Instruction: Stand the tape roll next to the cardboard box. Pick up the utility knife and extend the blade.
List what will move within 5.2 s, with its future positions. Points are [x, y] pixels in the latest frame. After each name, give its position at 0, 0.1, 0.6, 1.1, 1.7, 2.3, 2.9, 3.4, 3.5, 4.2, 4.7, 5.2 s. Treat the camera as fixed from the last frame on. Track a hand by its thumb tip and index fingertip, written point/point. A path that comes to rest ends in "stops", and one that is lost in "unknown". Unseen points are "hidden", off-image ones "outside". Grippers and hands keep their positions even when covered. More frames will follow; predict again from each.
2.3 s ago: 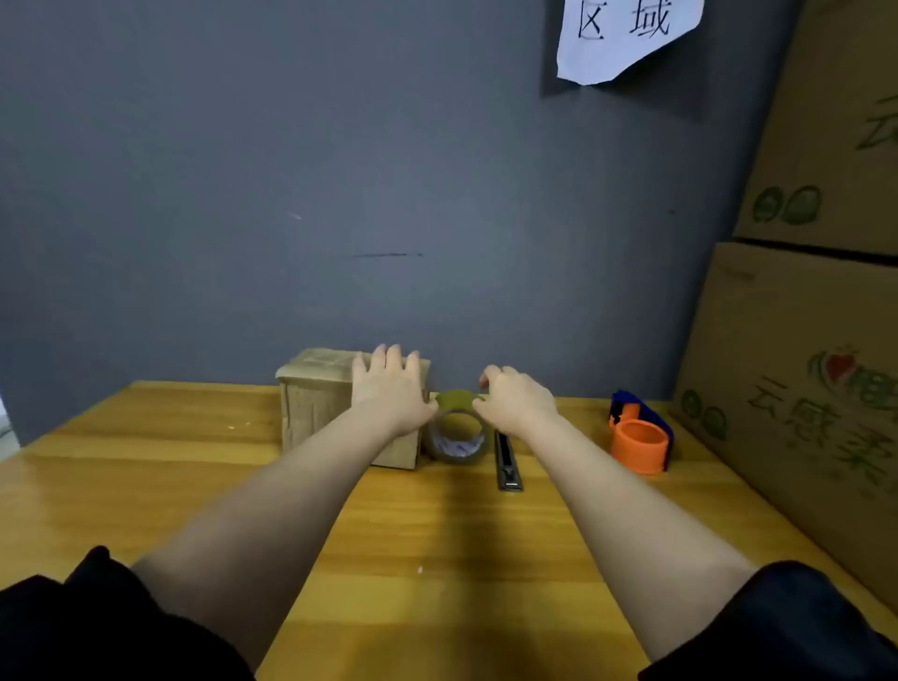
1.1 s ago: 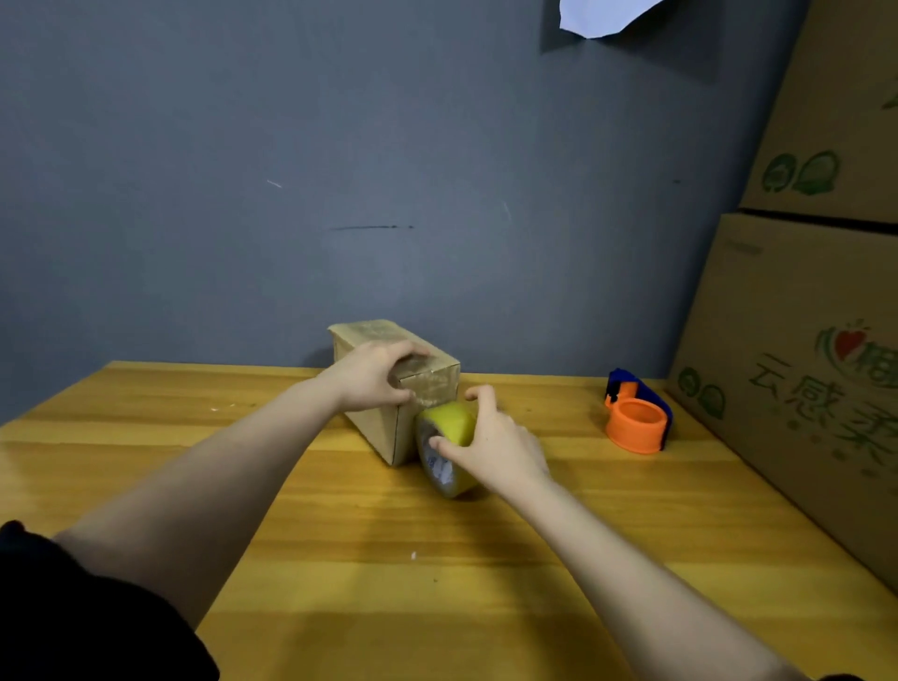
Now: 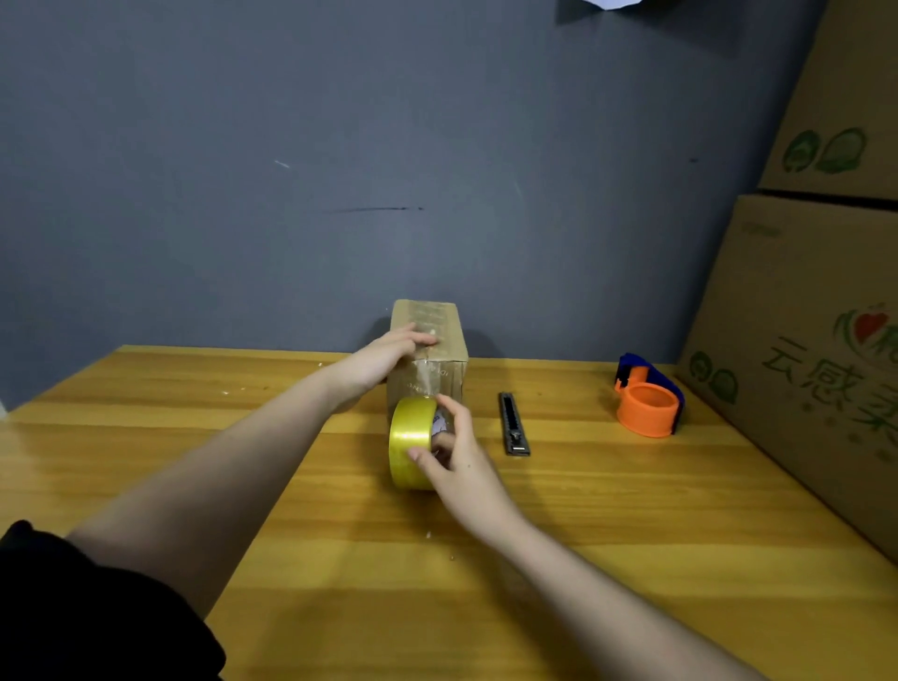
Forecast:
black utility knife: [514, 424] [514, 424] [514, 424] [518, 423] [523, 440] [518, 455] [522, 459] [523, 468] [524, 469] [526, 474] [528, 474] [533, 472]
left hand: [413, 346]/[444, 334] [421, 344]/[446, 332] [524, 362]/[545, 355] [524, 429]/[534, 428] [513, 434]/[528, 433] [512, 442]/[533, 436] [517, 450]/[527, 433] [506, 442]/[525, 430] [509, 444]/[527, 431] [512, 448]/[530, 444] [515, 454]/[528, 444] [518, 454]/[533, 452]
right hand: [407, 445]/[436, 390] [408, 446]/[437, 390] [530, 410]/[518, 422] [533, 430]/[516, 430] [506, 457]/[512, 450] [515, 476]/[497, 453] [523, 458]/[511, 472] [522, 463]/[509, 476] [524, 459]/[513, 484] [517, 465]/[504, 467] [524, 460]/[518, 477] [527, 451]/[520, 479]

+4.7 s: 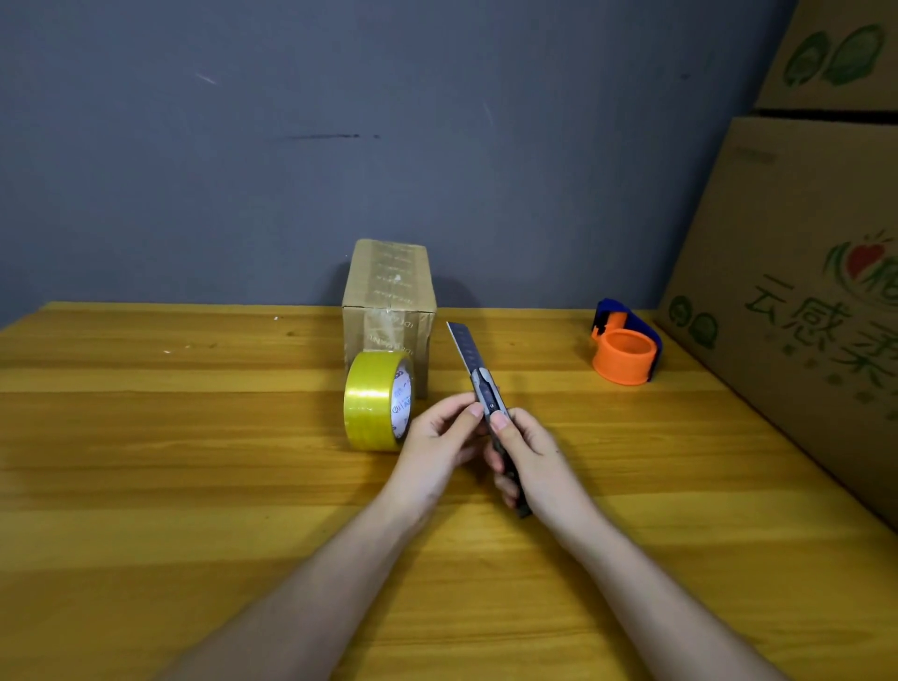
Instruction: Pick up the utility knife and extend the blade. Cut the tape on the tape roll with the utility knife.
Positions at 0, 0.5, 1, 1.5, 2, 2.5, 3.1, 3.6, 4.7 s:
yellow tape roll: [377, 400] [377, 400] [377, 402] [377, 403] [376, 403] [375, 402] [375, 403] [374, 402] [478, 416]
black utility knife: [495, 428] [501, 426] [482, 396] [456, 385] [462, 387] [434, 363] [418, 358] [449, 356] [585, 446]
left hand: [481, 408]/[496, 397] [484, 407]/[501, 405] [434, 364]/[452, 370] [371, 349]/[352, 293] [383, 358]/[358, 287] [389, 365]/[350, 290] [390, 364]/[350, 289] [392, 366]/[347, 289] [516, 390]/[511, 365]
right hand: [491, 414]/[483, 433] [494, 405]/[486, 435] [477, 372]/[460, 400] [455, 355]/[436, 386] [460, 369]/[450, 386] [455, 384]/[469, 369] [501, 385]/[466, 354] [533, 385]/[494, 350] [563, 416]/[568, 427]

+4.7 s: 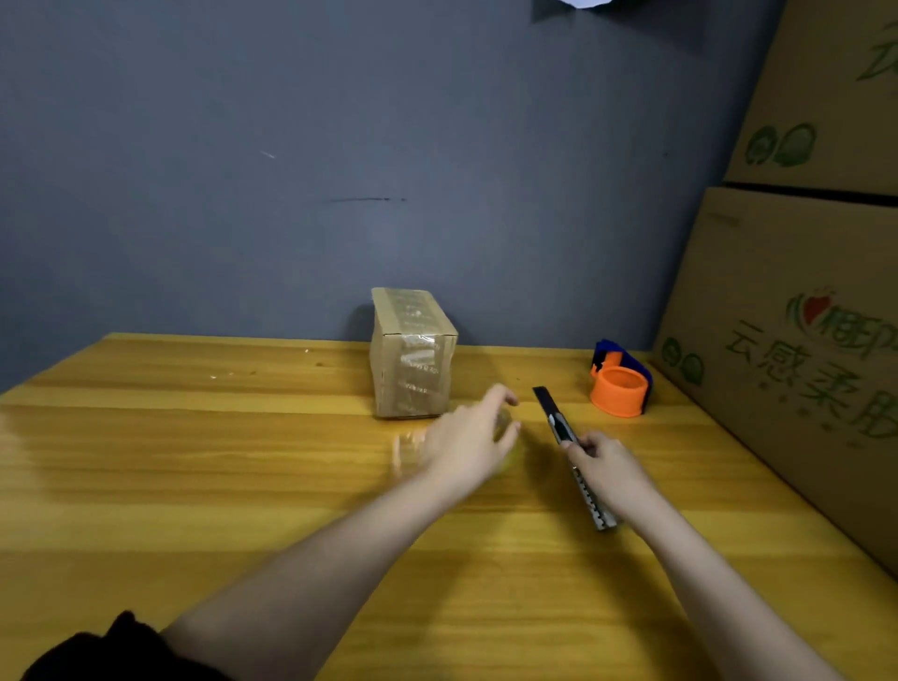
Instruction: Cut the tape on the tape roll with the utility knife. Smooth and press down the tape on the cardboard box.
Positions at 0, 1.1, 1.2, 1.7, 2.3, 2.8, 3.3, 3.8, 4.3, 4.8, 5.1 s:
small cardboard box: [413, 351] [413, 351] [413, 351] [409, 351] [414, 368] [422, 389] stops
yellow tape roll: [484, 433] [532, 445] [535, 443] [537, 454] stops
black utility knife: [577, 461] [610, 484] stops
left hand: [517, 411]/[513, 390] [591, 483]/[589, 430] [587, 467]/[577, 425] [399, 327]/[377, 294] [386, 344]/[396, 322] [402, 362]/[407, 350] [409, 345]/[436, 347] [423, 374]/[437, 352] [426, 390]/[439, 351] [427, 399]/[438, 349] [428, 399]/[438, 350]
right hand: [559, 437]/[564, 449] [609, 444]/[616, 448] [607, 424]/[614, 426] [446, 328]/[462, 317] [441, 350]/[451, 329] [482, 384]/[488, 376] [426, 403]/[418, 418] [431, 411]/[423, 429] [433, 411]/[426, 431] [432, 401]/[433, 440] [448, 367]/[462, 354]

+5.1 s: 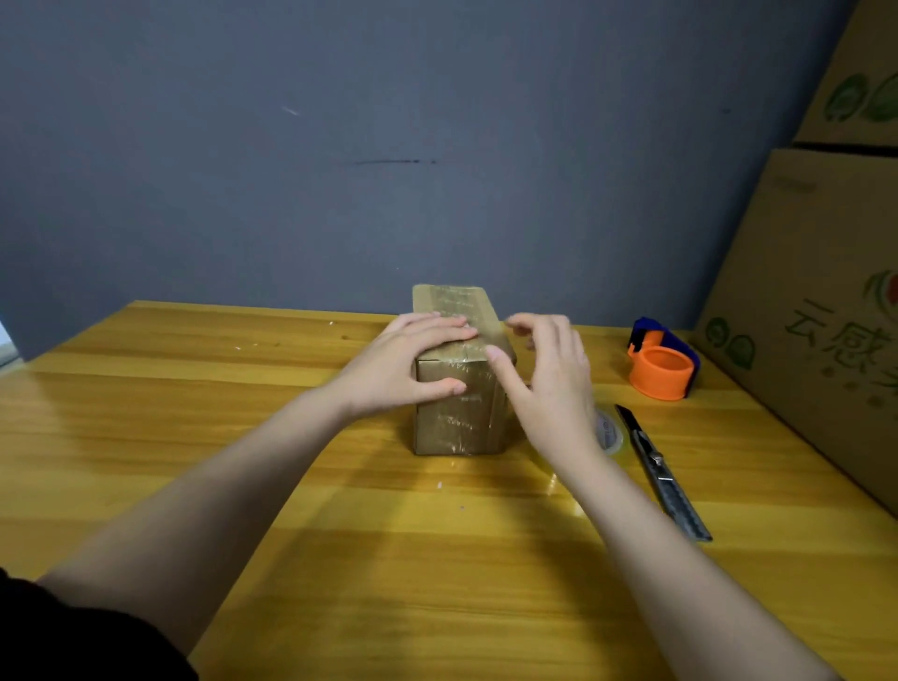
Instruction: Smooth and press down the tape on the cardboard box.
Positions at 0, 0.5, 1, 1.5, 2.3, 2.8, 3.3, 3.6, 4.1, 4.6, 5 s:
left hand: [468, 379]/[477, 326] [470, 374]/[477, 327] [467, 407]/[460, 314] [453, 361]/[458, 328] [464, 399]/[457, 327] [476, 367]/[458, 328] [475, 411]/[443, 317] [452, 356]/[447, 323] [455, 383]/[443, 324] [454, 414]/[445, 325] [466, 392]/[436, 292]
right hand: [491, 345]/[505, 331] [475, 365]/[481, 330] [466, 402]/[483, 329] [461, 357]/[481, 338] [460, 395]/[481, 332] [482, 362]/[481, 330] [471, 402]/[483, 329] [471, 356]/[481, 335] [459, 385]/[483, 334] [459, 414]/[483, 330] [476, 389]/[502, 314]

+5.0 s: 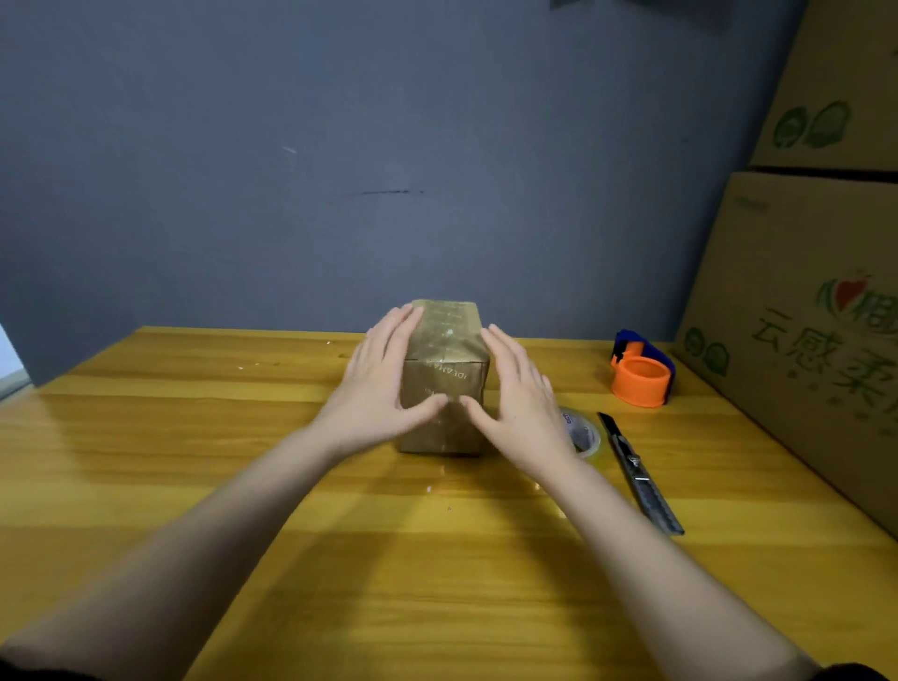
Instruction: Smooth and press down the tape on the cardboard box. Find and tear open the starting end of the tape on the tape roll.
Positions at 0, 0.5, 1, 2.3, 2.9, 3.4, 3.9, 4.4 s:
yellow tape roll: [564, 442] [550, 436] [553, 437] [546, 424] stops
left hand: [448, 398]/[420, 308] [576, 492]/[546, 449] [576, 459]/[562, 444] [539, 430]/[566, 408] [532, 416]/[566, 433] stops
right hand: [459, 396]/[481, 327] [572, 390]/[556, 382] [604, 393]/[595, 380] [549, 420]/[564, 371] [546, 412]/[569, 376] stops

